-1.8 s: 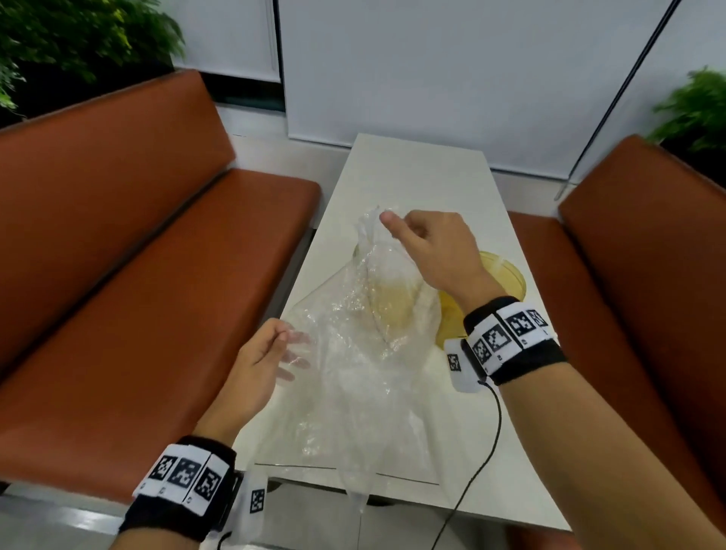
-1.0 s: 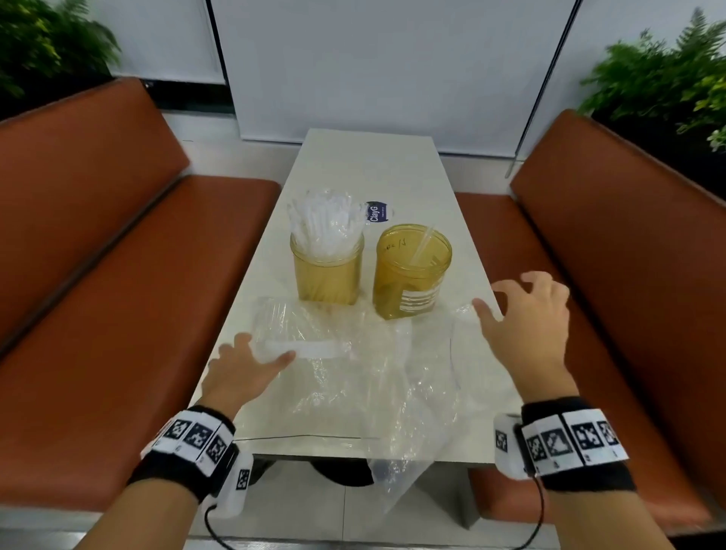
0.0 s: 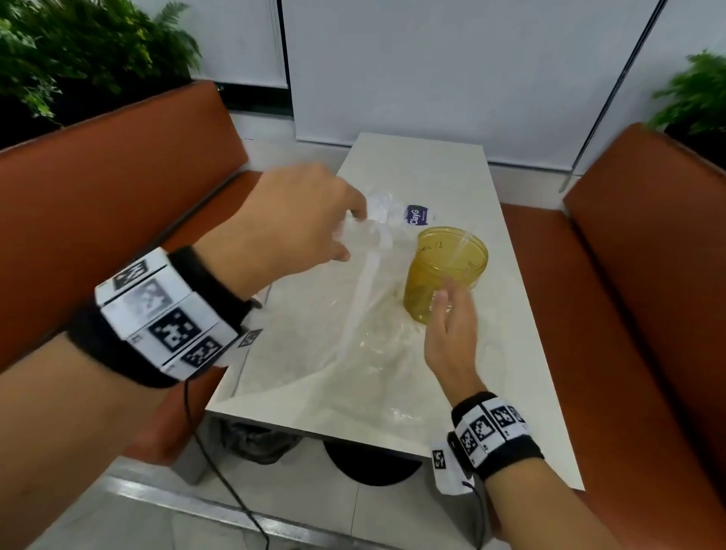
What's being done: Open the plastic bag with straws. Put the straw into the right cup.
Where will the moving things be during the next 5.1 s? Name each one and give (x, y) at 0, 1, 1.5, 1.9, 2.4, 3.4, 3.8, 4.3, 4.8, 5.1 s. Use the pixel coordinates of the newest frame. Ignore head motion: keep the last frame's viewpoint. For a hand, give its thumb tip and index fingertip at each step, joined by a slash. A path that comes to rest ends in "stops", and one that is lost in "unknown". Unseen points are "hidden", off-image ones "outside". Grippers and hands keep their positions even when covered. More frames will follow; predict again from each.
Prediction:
clear zip bag with blue seal: (323, 306) (357, 333) (367, 346) (363, 350) (360, 355) (349, 329) (345, 326) (341, 330) (333, 334) (340, 320)
left hand: (353, 253)/(365, 210) (353, 290)/(351, 294) (363, 288)/(357, 298) (372, 286)/(357, 294) (353, 290)/(347, 292) (327, 272)/(324, 263) (289, 276)/(291, 249) (294, 278)/(303, 247) (345, 279)/(324, 248) (332, 257)/(321, 237)
right hand: (436, 296)/(437, 283) (418, 253)/(426, 258) (362, 268)/(372, 299) (368, 275)/(373, 300) (368, 291)/(372, 295) (388, 268)/(405, 267) (415, 270)/(433, 276) (307, 278)/(322, 269) (289, 203)/(295, 206) (252, 218)/(285, 209)

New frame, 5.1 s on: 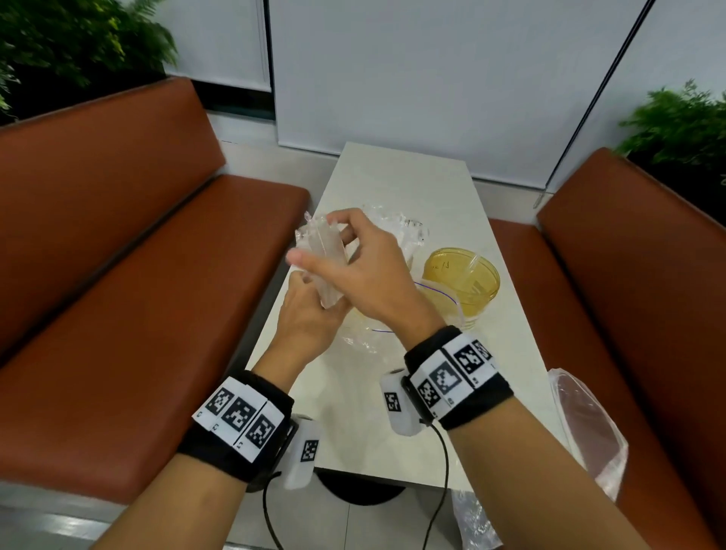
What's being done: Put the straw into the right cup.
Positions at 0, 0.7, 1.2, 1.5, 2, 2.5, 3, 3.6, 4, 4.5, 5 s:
clear zip bag with blue seal: (369, 352) (371, 348) (376, 351) (378, 354) (365, 364) (360, 368) (358, 363) (355, 354) (349, 351) (358, 352) (368, 355)
bunch of wrapped straws: (322, 259) (536, 135) (470, 258) (465, 277) (465, 277) (465, 277) (465, 277) hidden hidden hidden hidden
bunch of wrapped straws: hidden hidden hidden hidden hidden (341, 287) (311, 258) (472, 120) (491, 220) (454, 272) hidden
left hand: (360, 285)/(345, 263) (350, 314)/(332, 288) (343, 300)/(341, 284) (327, 291)/(335, 271) (305, 301)/(328, 270) (362, 316)/(335, 274) (343, 289)/(327, 269) (332, 316)/(312, 289) (315, 299)/(306, 284) (326, 289)/(319, 277) (299, 295)/(324, 270)
right hand: (293, 250)/(321, 237) (534, 86)/(542, 133) (448, 245)/(479, 246) (462, 191)/(469, 196) (310, 312)/(332, 287) (326, 260)/(331, 256) (276, 274)/(308, 223) (469, 65)/(491, 85) (491, 174)/(499, 192) (466, 218)/(494, 196) (403, 214)/(392, 217)

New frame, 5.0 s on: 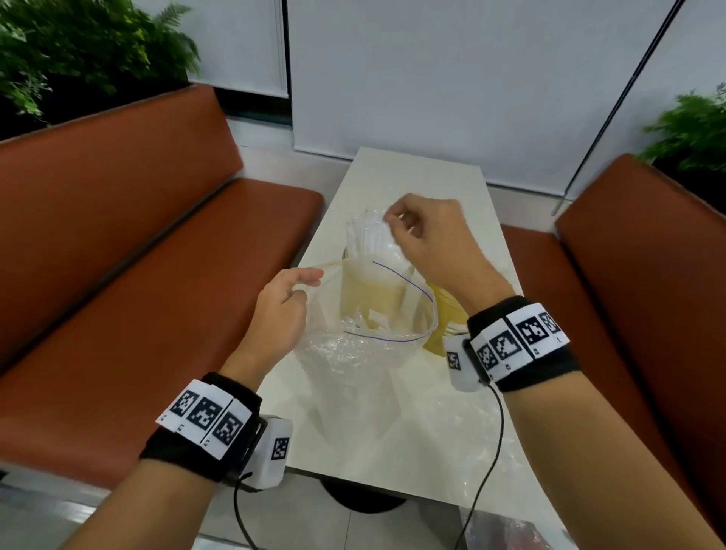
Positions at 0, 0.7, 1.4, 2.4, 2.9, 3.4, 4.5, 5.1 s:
clear zip bag with blue seal: (361, 361) (344, 379) (349, 366) (354, 359) (361, 357) (341, 371) (344, 366) (348, 358)
bunch of wrapped straws: hidden (352, 352) (362, 230) (475, 250) hidden hidden hidden hidden
bunch of wrapped straws: hidden hidden hidden hidden hidden hidden (368, 201) (521, 197)
right hand: (398, 219)/(387, 222) (353, 356)/(334, 340) (360, 199)/(358, 199) (464, 244)/(491, 228) (421, 213)/(415, 215) (338, 363)/(325, 328) (369, 144)/(367, 144) (547, 157)/(578, 141)

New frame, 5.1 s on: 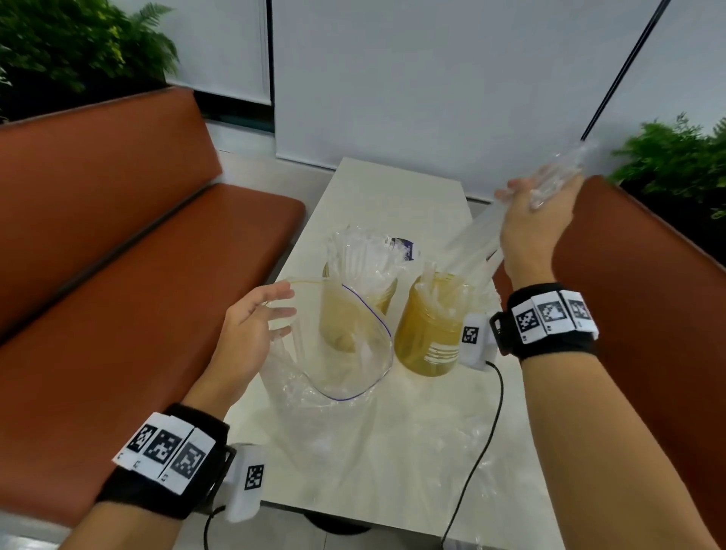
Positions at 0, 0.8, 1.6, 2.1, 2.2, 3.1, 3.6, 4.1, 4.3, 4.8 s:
bunch of wrapped straws: (505, 221) (459, 277) (451, 286) hidden hidden hidden hidden hidden hidden hidden
single wrapped straw: hidden hidden (541, 277) (459, 276) (443, 279) hidden hidden hidden hidden hidden
bunch of wrapped straws: hidden hidden hidden hidden hidden hidden hidden (300, 323) (313, 301) (486, 199)
left hand: (266, 308)/(291, 289) (270, 301)/(294, 288) (273, 299)/(293, 286) (281, 299)/(302, 285) (280, 299)/(302, 285) (274, 299)/(300, 283) (264, 314)/(296, 283) (261, 296)/(288, 280) stops
right hand: (530, 182)/(559, 168) (452, 263)/(461, 260) (559, 193)/(553, 204) (499, 221)/(477, 235) (462, 243)/(447, 246) (371, 223)/(368, 238) (274, 375)/(278, 352) (278, 308)/(272, 299) (306, 261)/(302, 253) (515, 136)/(515, 129)

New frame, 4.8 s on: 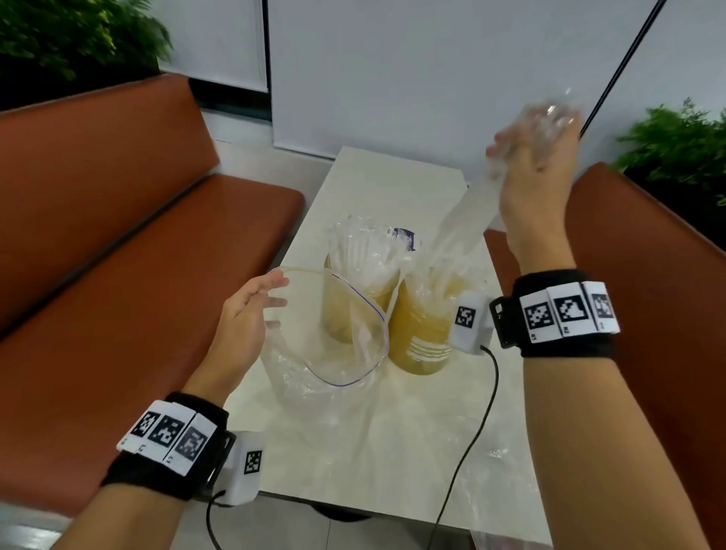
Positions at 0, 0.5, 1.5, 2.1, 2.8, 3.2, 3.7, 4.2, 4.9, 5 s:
clear zip bag with blue seal: (327, 369) (325, 369) (325, 389) (317, 390) (329, 384) (326, 379) (323, 382) (325, 382) (327, 392) (323, 390)
bunch of wrapped straws: (493, 187) (456, 258) hidden hidden hidden hidden hidden hidden hidden hidden
bunch of wrapped straws: hidden hidden hidden (327, 381) (360, 247) (495, 220) (458, 247) hidden hidden hidden
left hand: (265, 290)/(286, 276) (266, 287)/(288, 274) (273, 299)/(298, 278) (266, 304)/(294, 284) (270, 311)/(295, 288) (266, 310)/(291, 289) (265, 309)/(291, 292) (269, 306)/(292, 286) (267, 317)/(300, 285) (267, 316)/(299, 282)
right hand: (525, 120)/(525, 114) (444, 238)/(463, 225) (351, 353)/(319, 345) (344, 381)/(308, 371) (358, 199)/(358, 204) (513, 161)/(517, 167) (439, 236)/(480, 224) (434, 262)/(432, 254) (316, 324)/(316, 322) (301, 381)/(303, 341)

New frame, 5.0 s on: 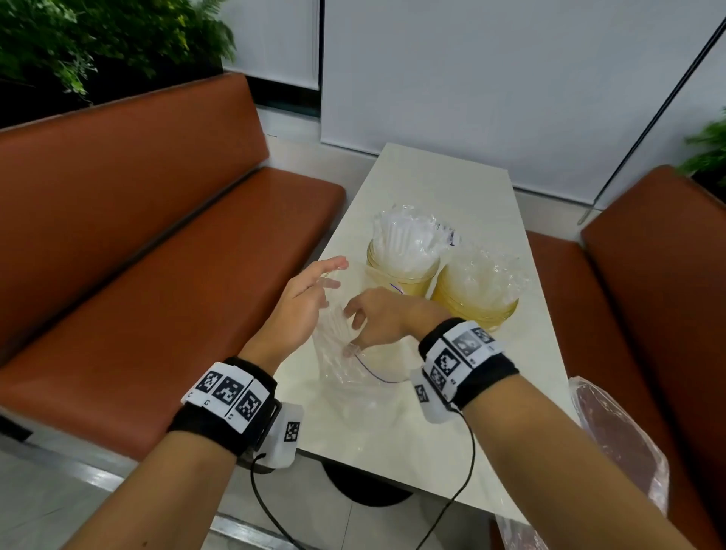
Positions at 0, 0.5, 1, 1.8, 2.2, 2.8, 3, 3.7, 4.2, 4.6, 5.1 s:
clear zip bag with blue seal: (363, 361) (359, 362) (357, 347) (357, 346) (361, 346) (368, 347) (367, 356) (357, 354) (358, 354) (355, 347) (357, 344)
bunch of wrapped straws: hidden (337, 342) (438, 190) (502, 251) hidden hidden hidden hidden hidden hidden hidden
bunch of wrapped straws: hidden hidden hidden hidden hidden hidden hidden (349, 336) (378, 287) (484, 151) (524, 205)
left hand: (317, 289)/(347, 260) (307, 291)/(335, 264) (312, 287)/(330, 264) (311, 280)/(332, 262) (319, 279)/(341, 262) (322, 289)/(351, 263) (324, 303)/(355, 259) (308, 290)/(333, 275) stops
right hand: (343, 350)/(345, 317) (323, 340)/(325, 343) (457, 140)/(453, 140) (493, 243)/(516, 231) (487, 248)/(484, 232) (435, 229)/(430, 230) (378, 329)/(348, 331) (337, 347)/(342, 331) (361, 272)/(366, 271) (491, 89)/(500, 67) (521, 168)/(537, 145)

